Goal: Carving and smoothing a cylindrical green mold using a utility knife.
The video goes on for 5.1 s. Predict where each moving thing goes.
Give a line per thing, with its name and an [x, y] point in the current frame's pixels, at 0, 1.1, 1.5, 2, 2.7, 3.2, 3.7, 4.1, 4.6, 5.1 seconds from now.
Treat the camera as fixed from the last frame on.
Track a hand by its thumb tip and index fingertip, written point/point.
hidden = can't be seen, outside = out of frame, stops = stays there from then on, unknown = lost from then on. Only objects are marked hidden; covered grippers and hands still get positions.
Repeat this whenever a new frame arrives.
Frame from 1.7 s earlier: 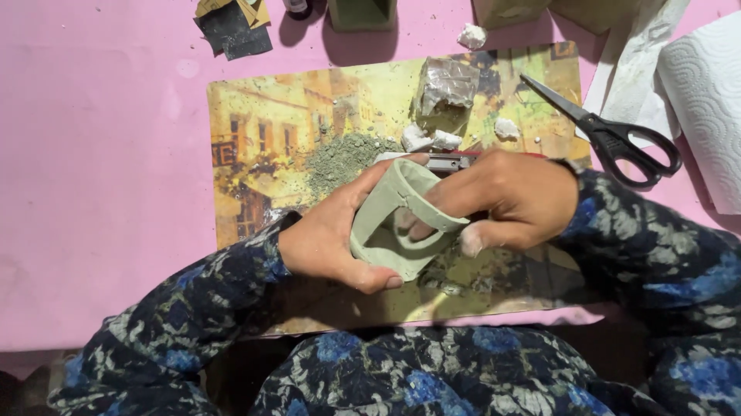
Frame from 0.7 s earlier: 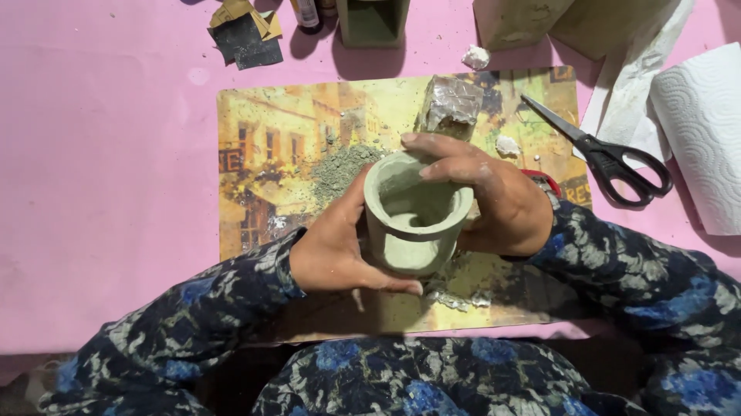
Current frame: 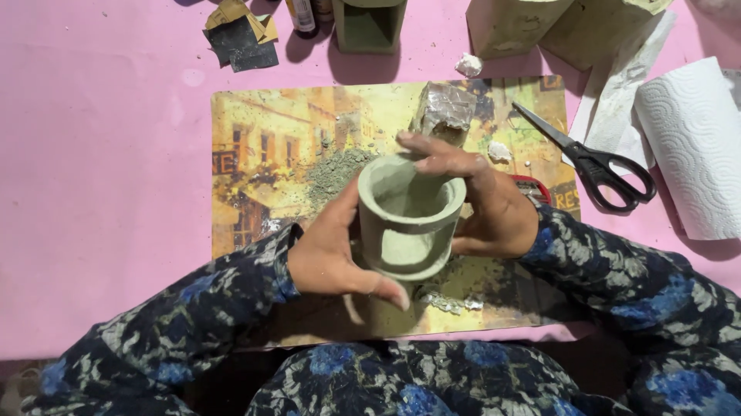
green cylindrical mold: [409, 215] [377, 200] [385, 211] [397, 235] [398, 215] [379, 208] [382, 208] stops
red utility knife: [524, 187] [524, 187] [524, 187] [524, 187] [453, 176] [494, 200] [512, 192] [530, 183] [528, 191] [530, 197]
left hand: [404, 298]/[401, 165] [392, 269]/[395, 166] [408, 283]/[388, 164] [408, 267]/[397, 184] [408, 247]/[390, 162] [401, 253]/[371, 160] [404, 252]/[369, 162] [406, 250]/[367, 158] [407, 252]/[373, 164] [407, 257]/[391, 161]
right hand: [427, 261]/[424, 167] [419, 284]/[423, 222] [420, 277]/[379, 213] [440, 255]/[433, 230] [450, 203]/[452, 162] [526, 236]/[513, 205] [439, 219]/[424, 185] [443, 209]/[432, 190] [443, 215]/[433, 196] [433, 232]/[431, 209]

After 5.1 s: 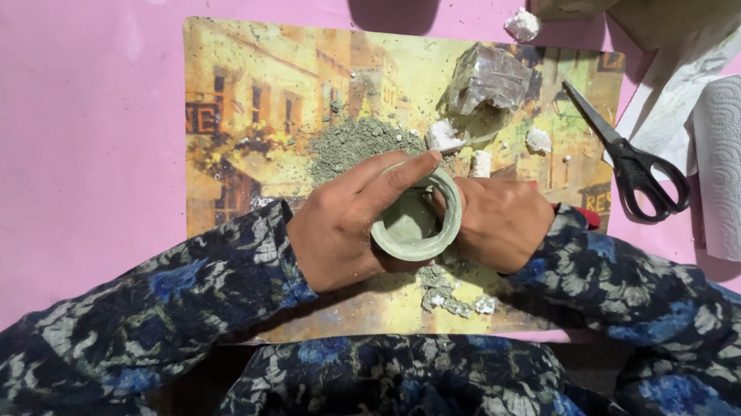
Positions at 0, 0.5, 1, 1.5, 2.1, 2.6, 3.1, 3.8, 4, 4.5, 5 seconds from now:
red utility knife: [587, 217] [586, 213] [603, 222] [599, 219] [596, 223] [588, 215] [595, 213] [590, 214] [591, 219] [591, 215] [601, 217]
right hand: [445, 223]/[448, 198] [455, 209]/[459, 194] [451, 223]/[460, 203] [464, 209]/[465, 194] [462, 219]/[463, 198] [450, 218]/[453, 194] [453, 219]/[451, 192] [451, 220]/[450, 190] [453, 222]/[448, 197] [459, 213]/[459, 191] [454, 218]/[453, 183]

